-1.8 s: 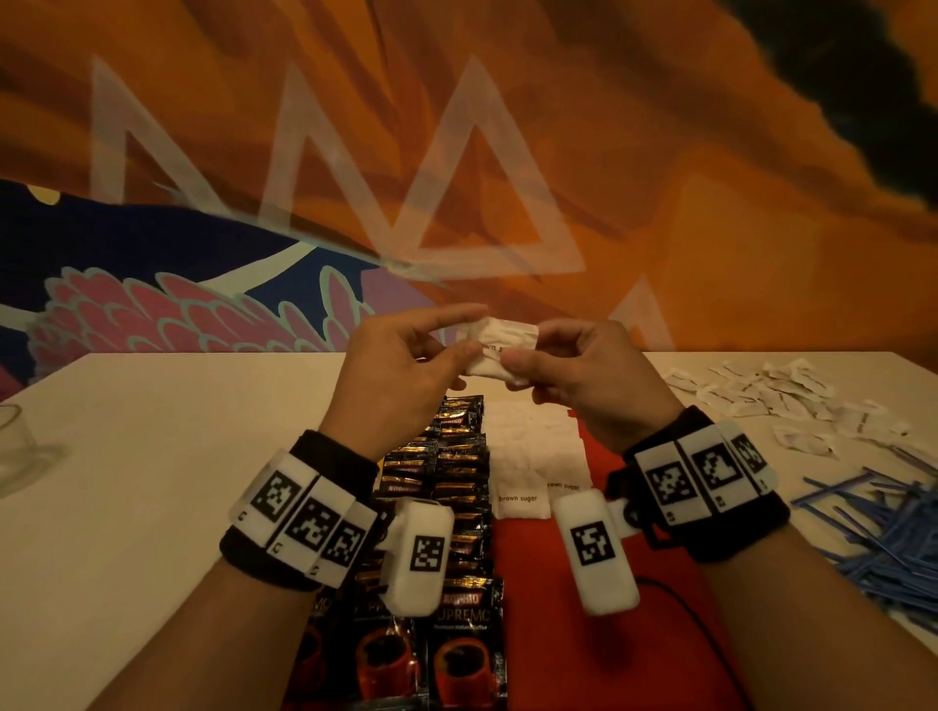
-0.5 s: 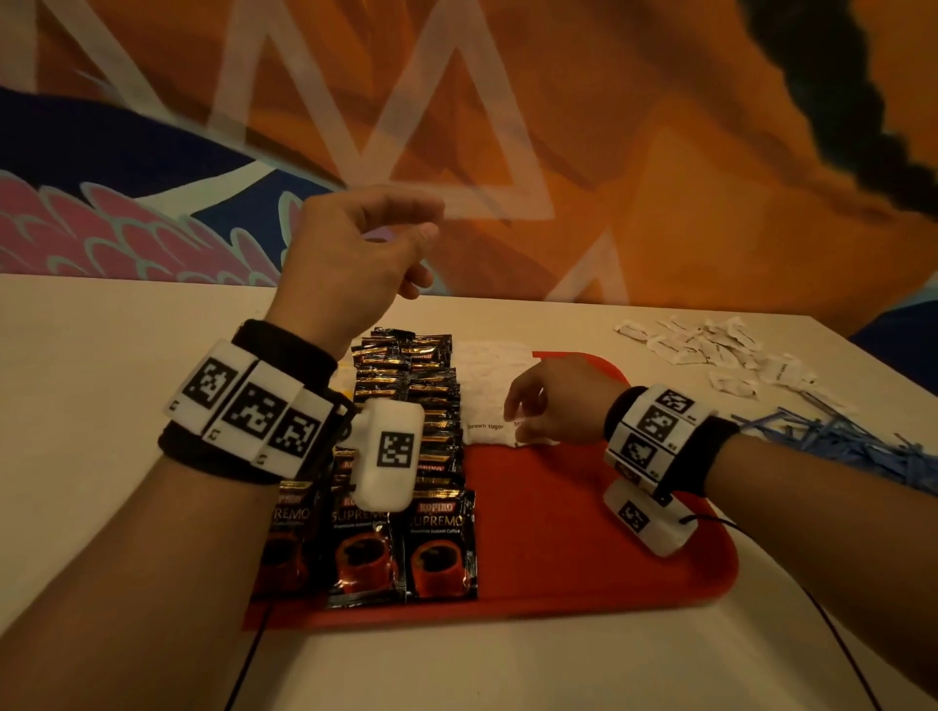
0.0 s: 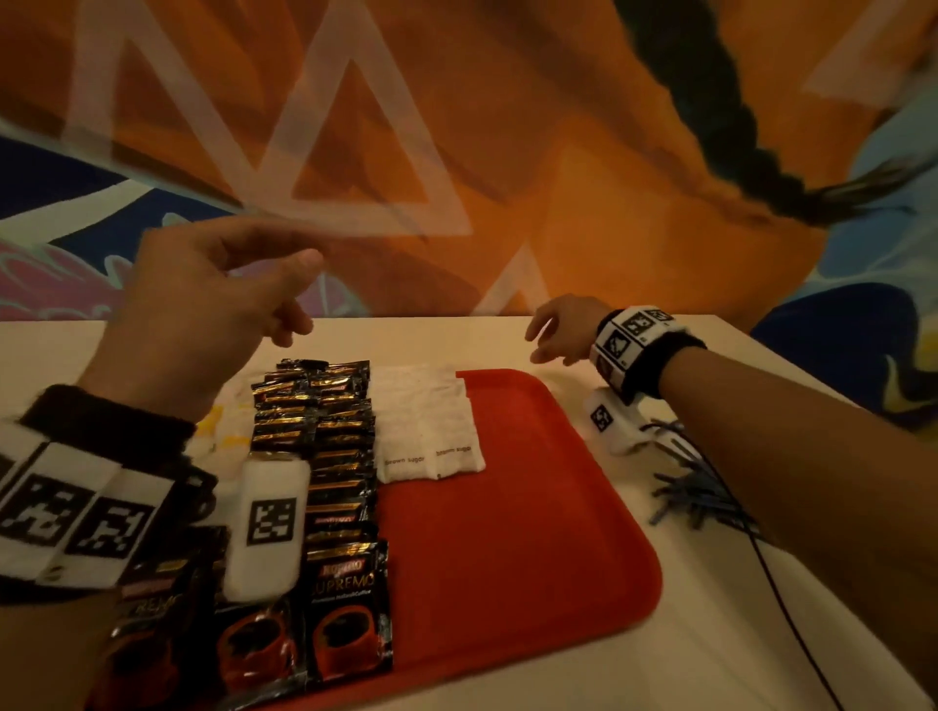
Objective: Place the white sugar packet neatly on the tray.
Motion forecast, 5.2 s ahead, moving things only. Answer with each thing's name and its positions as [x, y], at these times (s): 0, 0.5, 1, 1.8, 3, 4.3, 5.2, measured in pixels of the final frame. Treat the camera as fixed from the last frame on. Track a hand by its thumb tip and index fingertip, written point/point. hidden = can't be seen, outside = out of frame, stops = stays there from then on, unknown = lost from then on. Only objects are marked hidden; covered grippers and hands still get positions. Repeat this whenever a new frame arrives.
white sugar packet: hidden hidden hidden hidden [357, 227] [377, 267] [419, 436]
bunch of white sugar packets: [587, 351] [584, 352] [582, 352] [305, 316] [262, 262] [289, 277] [216, 263]

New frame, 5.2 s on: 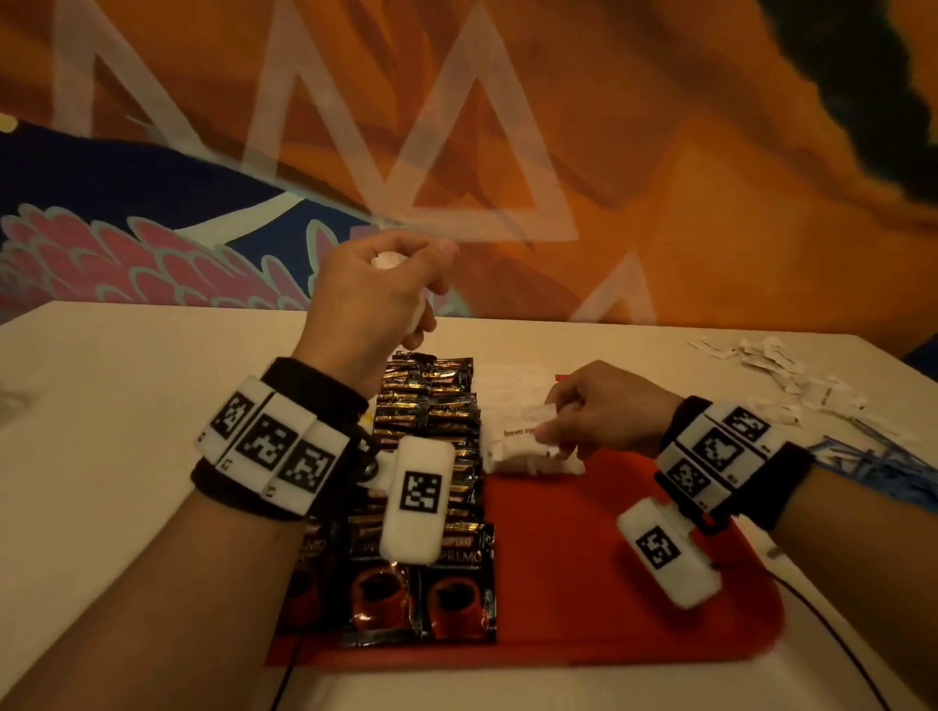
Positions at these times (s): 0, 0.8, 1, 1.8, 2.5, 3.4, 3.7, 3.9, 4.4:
white sugar packet: [525, 432] [504, 467] [498, 475] [503, 466] stops
white sugar packet: hidden hidden hidden hidden [478, 259] [482, 274] [518, 314] [553, 388] [559, 468]
bunch of white sugar packets: [388, 262] [387, 273] [395, 278] [426, 292] [418, 324] [417, 313] [417, 309] [424, 298] [414, 296]
left hand: [448, 238]/[448, 251] [433, 230]/[439, 240] [440, 237]/[445, 250] [420, 206]/[455, 265] [471, 273]/[470, 281] [443, 244]/[445, 247] [439, 232]/[456, 251] [457, 233]/[475, 253] [450, 223]/[469, 245]
right hand: [531, 432]/[549, 440] [514, 459]/[532, 433] [507, 475]/[492, 456] [444, 287]/[447, 269] [499, 263]/[493, 274] [472, 295]/[482, 299] [520, 325]/[536, 330] [560, 388]/[572, 396] [558, 463]/[572, 451]

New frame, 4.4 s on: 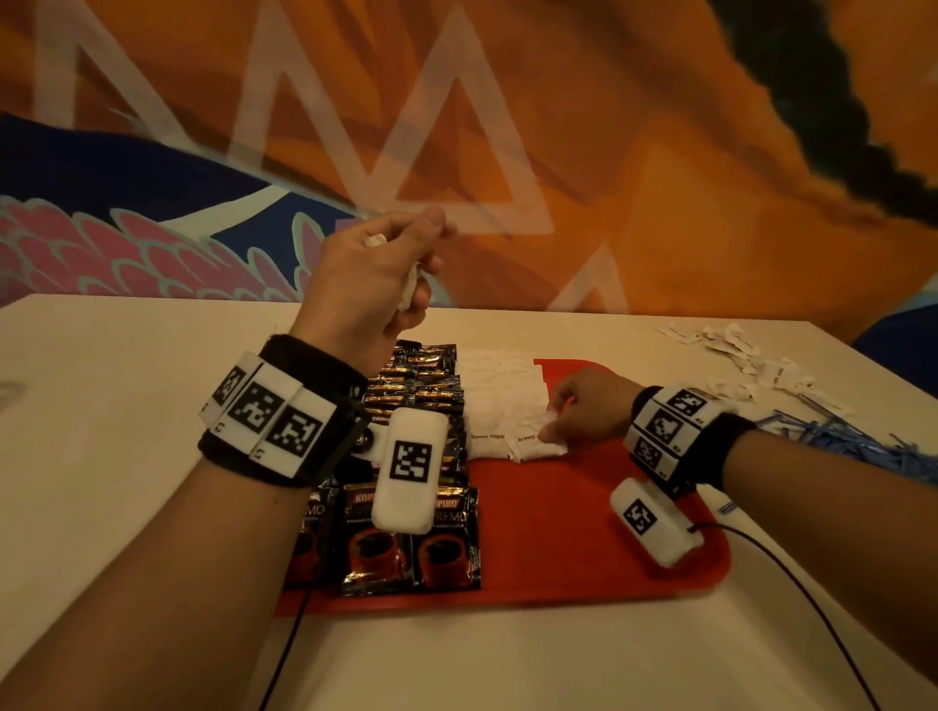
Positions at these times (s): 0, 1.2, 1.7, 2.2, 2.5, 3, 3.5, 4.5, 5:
white sugar packet: hidden hidden [444, 282] [472, 255] [476, 276] [468, 271] [479, 319] [491, 451] [489, 449]
bunch of white sugar packets: [403, 279] [417, 288] [419, 304] [400, 277] [404, 278] [394, 273] [402, 274] [373, 244] [394, 269]
left hand: [435, 213]/[452, 232] [411, 240]/[433, 255] [423, 256]/[446, 262] [454, 263]/[453, 263] [457, 269]/[459, 261] [441, 255]/[446, 258] [444, 244]/[442, 274] [422, 220]/[422, 247] [413, 222]/[426, 254]
right hand: [535, 436]/[549, 425] [428, 302]/[446, 289] [453, 289]/[459, 285] [462, 286]/[467, 257] [489, 256]/[486, 256] [479, 276]/[484, 262] [492, 326]/[499, 323] [493, 445]/[515, 419] [482, 429]/[480, 413]

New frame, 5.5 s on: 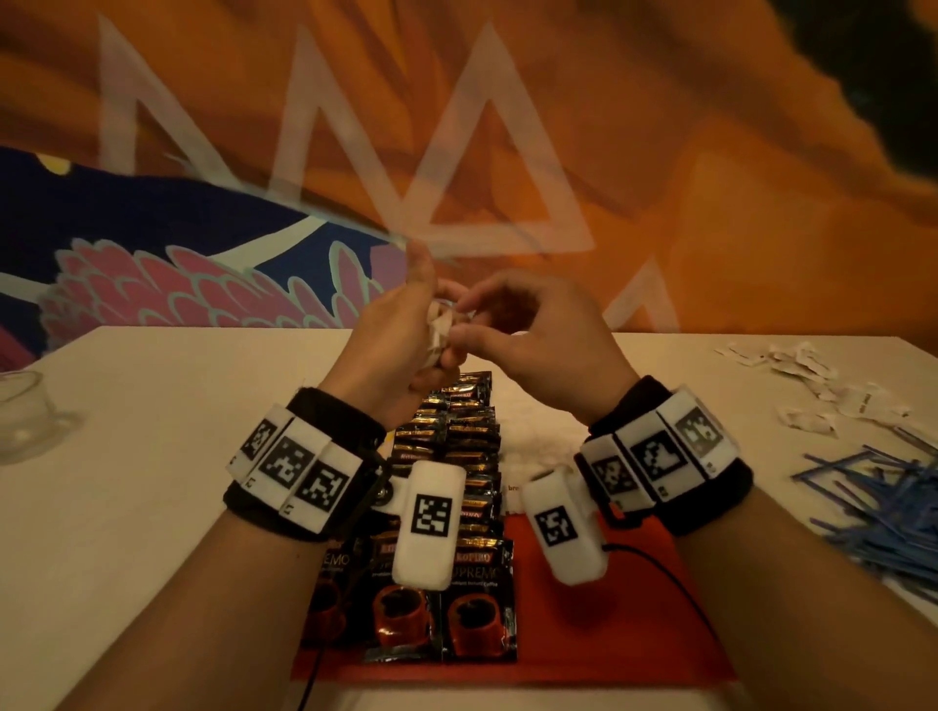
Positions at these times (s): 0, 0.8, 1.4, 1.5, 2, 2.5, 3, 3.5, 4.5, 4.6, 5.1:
white sugar packet: hidden [505, 330] [496, 310] [496, 312] [541, 410] [583, 487] [590, 499] stops
bunch of white sugar packets: [441, 328] [437, 318] [423, 306] [421, 305] [412, 297] [412, 293] [411, 292] hidden hidden hidden hidden
left hand: [418, 241]/[472, 297] [497, 305]/[507, 321] [481, 290]/[479, 299] [475, 283]/[479, 296] [461, 278]/[464, 289] [463, 274]/[466, 287] [463, 273]/[466, 288] [432, 233]/[451, 299] [469, 291]/[445, 261] [476, 291]/[449, 263] [491, 305]/[511, 266]
right hand: [448, 333]/[456, 313] [512, 304]/[519, 302] [490, 329]/[497, 315] [489, 325]/[499, 313] [542, 399]/[551, 400] [569, 475]/[581, 466] [565, 481]/[567, 463] [535, 441]/[528, 418] [523, 290]/[540, 271] [509, 298]/[517, 276] [509, 313]/[513, 280]

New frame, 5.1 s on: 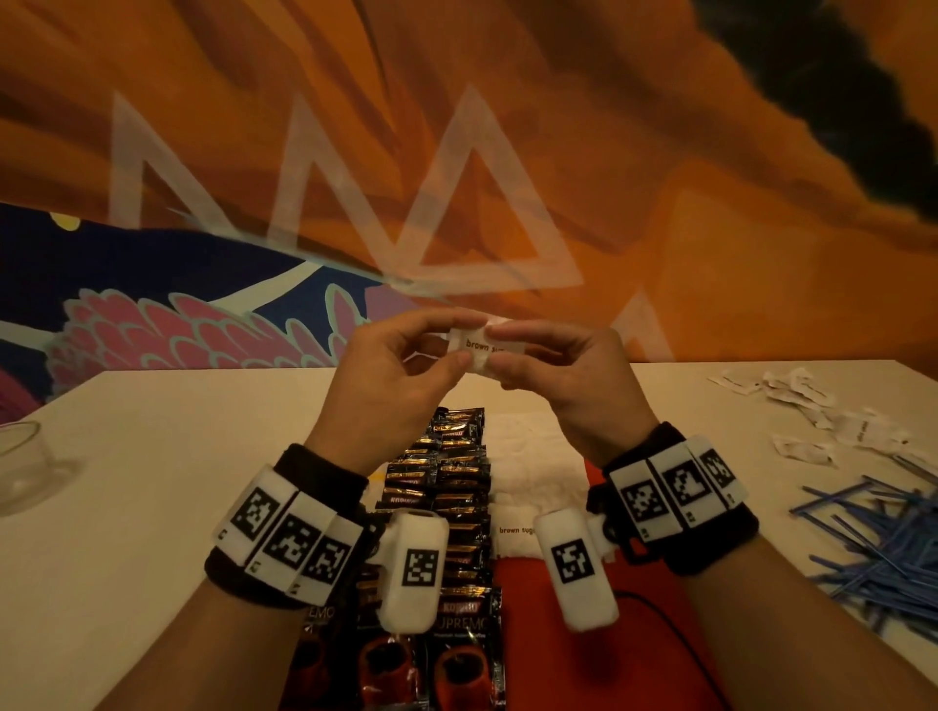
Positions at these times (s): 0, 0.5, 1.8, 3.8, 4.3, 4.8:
white sugar packet: [475, 349] [486, 354] [530, 524] [522, 546] stops
left hand: [470, 353]/[486, 317] [471, 344]/[481, 305] [428, 302]/[434, 303] unknown
right hand: [489, 360]/[491, 329] [506, 341]/[505, 332] [539, 529]/[553, 531] unknown

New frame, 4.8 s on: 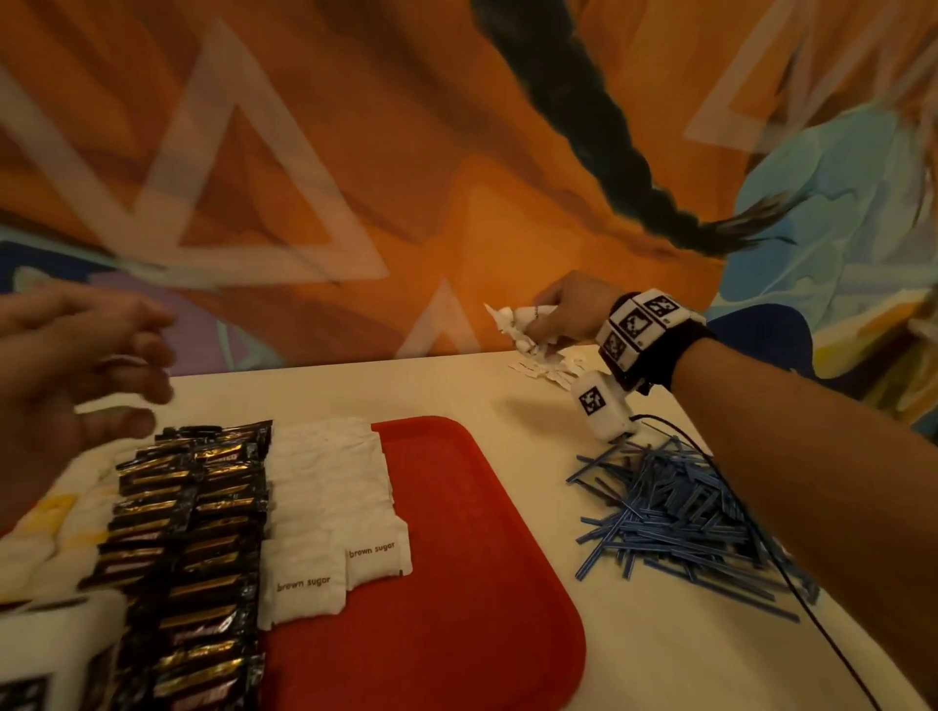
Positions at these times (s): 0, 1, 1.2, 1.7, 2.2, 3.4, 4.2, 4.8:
white sugar packet: hidden [177, 399] [198, 368] [206, 390] [183, 353] [362, 569] outside hidden
bunch of white sugar packets: hidden [53, 422] [100, 439] [11, 403] outside outside hidden hidden

